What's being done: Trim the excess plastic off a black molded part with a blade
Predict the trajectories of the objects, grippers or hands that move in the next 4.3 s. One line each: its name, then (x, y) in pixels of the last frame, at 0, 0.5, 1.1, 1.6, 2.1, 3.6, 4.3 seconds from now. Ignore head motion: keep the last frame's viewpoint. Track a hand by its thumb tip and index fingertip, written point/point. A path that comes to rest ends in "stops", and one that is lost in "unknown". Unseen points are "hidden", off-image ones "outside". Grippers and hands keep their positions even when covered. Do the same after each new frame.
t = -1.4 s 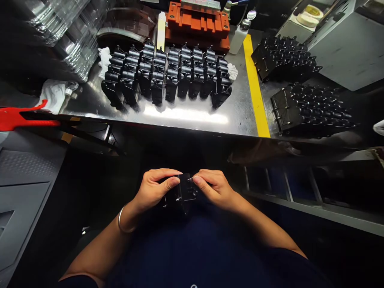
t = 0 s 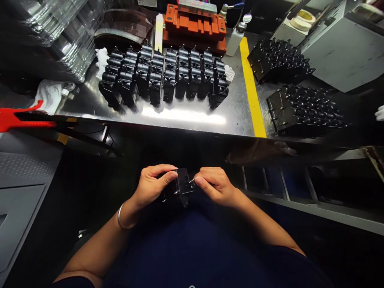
black molded plastic part: (179, 187) (181, 192) (182, 190) (181, 186) (172, 184) (183, 182) (187, 176)
thin metal trimming blade: (196, 179) (196, 187) (199, 185) (199, 181) (194, 168) (198, 182) (203, 175)
left hand: (179, 173)/(179, 171) (183, 178)/(182, 176) (182, 175)/(181, 174) (179, 171)/(177, 170) (178, 157)/(175, 165) (181, 163)/(178, 165) (182, 161)/(179, 161)
right hand: (197, 180)/(197, 188) (198, 187)/(206, 198) (190, 201)/(203, 191) (189, 192)/(202, 186) (200, 170)/(198, 175) (201, 188)/(203, 199) (201, 181)/(208, 180)

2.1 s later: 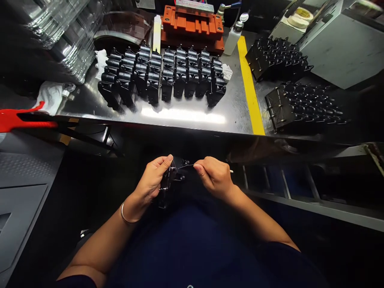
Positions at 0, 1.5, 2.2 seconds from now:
black molded plastic part: (170, 181) (180, 178) (184, 172)
thin metal trimming blade: (192, 166) (196, 179) (200, 171)
right hand: (197, 167)/(196, 172) (198, 184)/(201, 195) (198, 178)/(206, 177)

